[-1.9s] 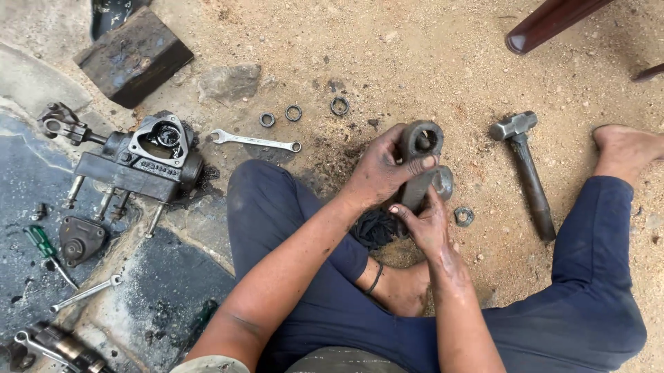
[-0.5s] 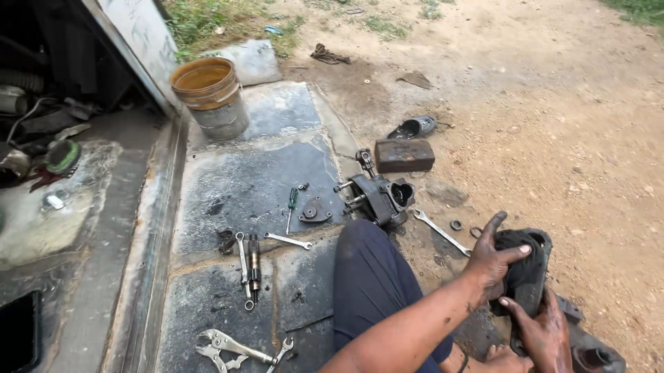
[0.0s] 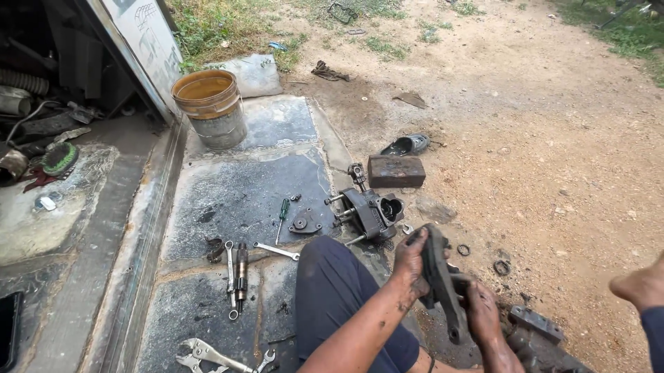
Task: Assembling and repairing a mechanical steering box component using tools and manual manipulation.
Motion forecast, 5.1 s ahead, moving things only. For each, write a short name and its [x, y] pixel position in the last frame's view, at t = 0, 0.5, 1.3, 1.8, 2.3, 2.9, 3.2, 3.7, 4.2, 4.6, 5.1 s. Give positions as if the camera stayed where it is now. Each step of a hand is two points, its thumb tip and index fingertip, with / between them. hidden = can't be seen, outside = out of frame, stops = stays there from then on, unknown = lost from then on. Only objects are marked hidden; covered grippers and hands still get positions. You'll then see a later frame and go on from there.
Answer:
metal pitman arm: [444, 282] [399, 233] [414, 212] [400, 214] [416, 201] [390, 214] [377, 215] [379, 203] [382, 217] [375, 212] [393, 236]
black rag: [452, 285] [405, 228] [403, 211] [383, 203] [409, 218] [388, 248] [383, 254] [415, 209] [398, 236] [438, 248] [434, 259]
left hand: [426, 230]/[434, 232] [386, 195]/[393, 199] [416, 214]/[416, 216] [382, 202]/[398, 210] [423, 223]/[419, 221] [382, 185]/[397, 191] [361, 177]/[375, 188] [364, 181]/[379, 191] [364, 195]/[380, 200] [346, 186]/[369, 192] [379, 219]/[393, 227]
right hand: [462, 282]/[451, 274] [412, 232]/[406, 230] [424, 237]/[432, 220] [408, 237]/[416, 227] [432, 219]/[430, 211] [397, 236]/[393, 228] [390, 238]/[388, 240] [416, 213]/[417, 205] [404, 241]/[407, 241] [439, 252]/[439, 241] [411, 139]/[412, 138]

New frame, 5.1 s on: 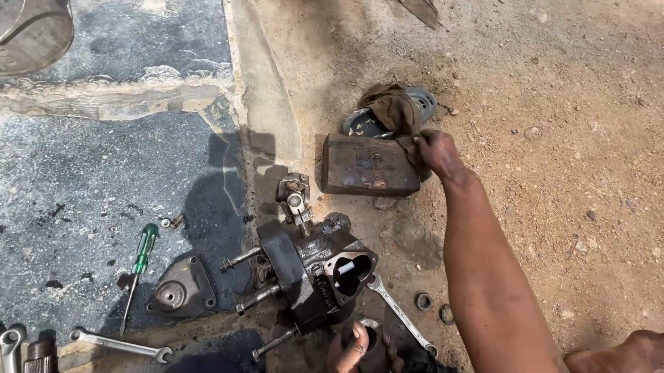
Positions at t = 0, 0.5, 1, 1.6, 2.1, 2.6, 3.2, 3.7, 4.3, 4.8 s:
metal pitman arm: [369, 347] [389, 341] [458, 337] [469, 339] [407, 305] [554, 354] [488, 331] [348, 303] [405, 308] [394, 293]
brown cloth: [398, 116] outside outside outside outside outside outside outside outside outside
left hand: [350, 308]/[371, 318] [360, 282]/[394, 294] [420, 345]/[412, 310] outside/[430, 359] [386, 356]/[379, 344] outside [404, 369]/[420, 352] [343, 296]/[354, 298] [403, 335]/[405, 334] [389, 327]/[397, 329]
right hand: [420, 139]/[420, 133] [436, 264]/[430, 250] [448, 367]/[449, 344] [448, 334]/[448, 326] [392, 362]/[394, 334] [520, 369]/[504, 344] [457, 359]/[443, 351] outside outside outside

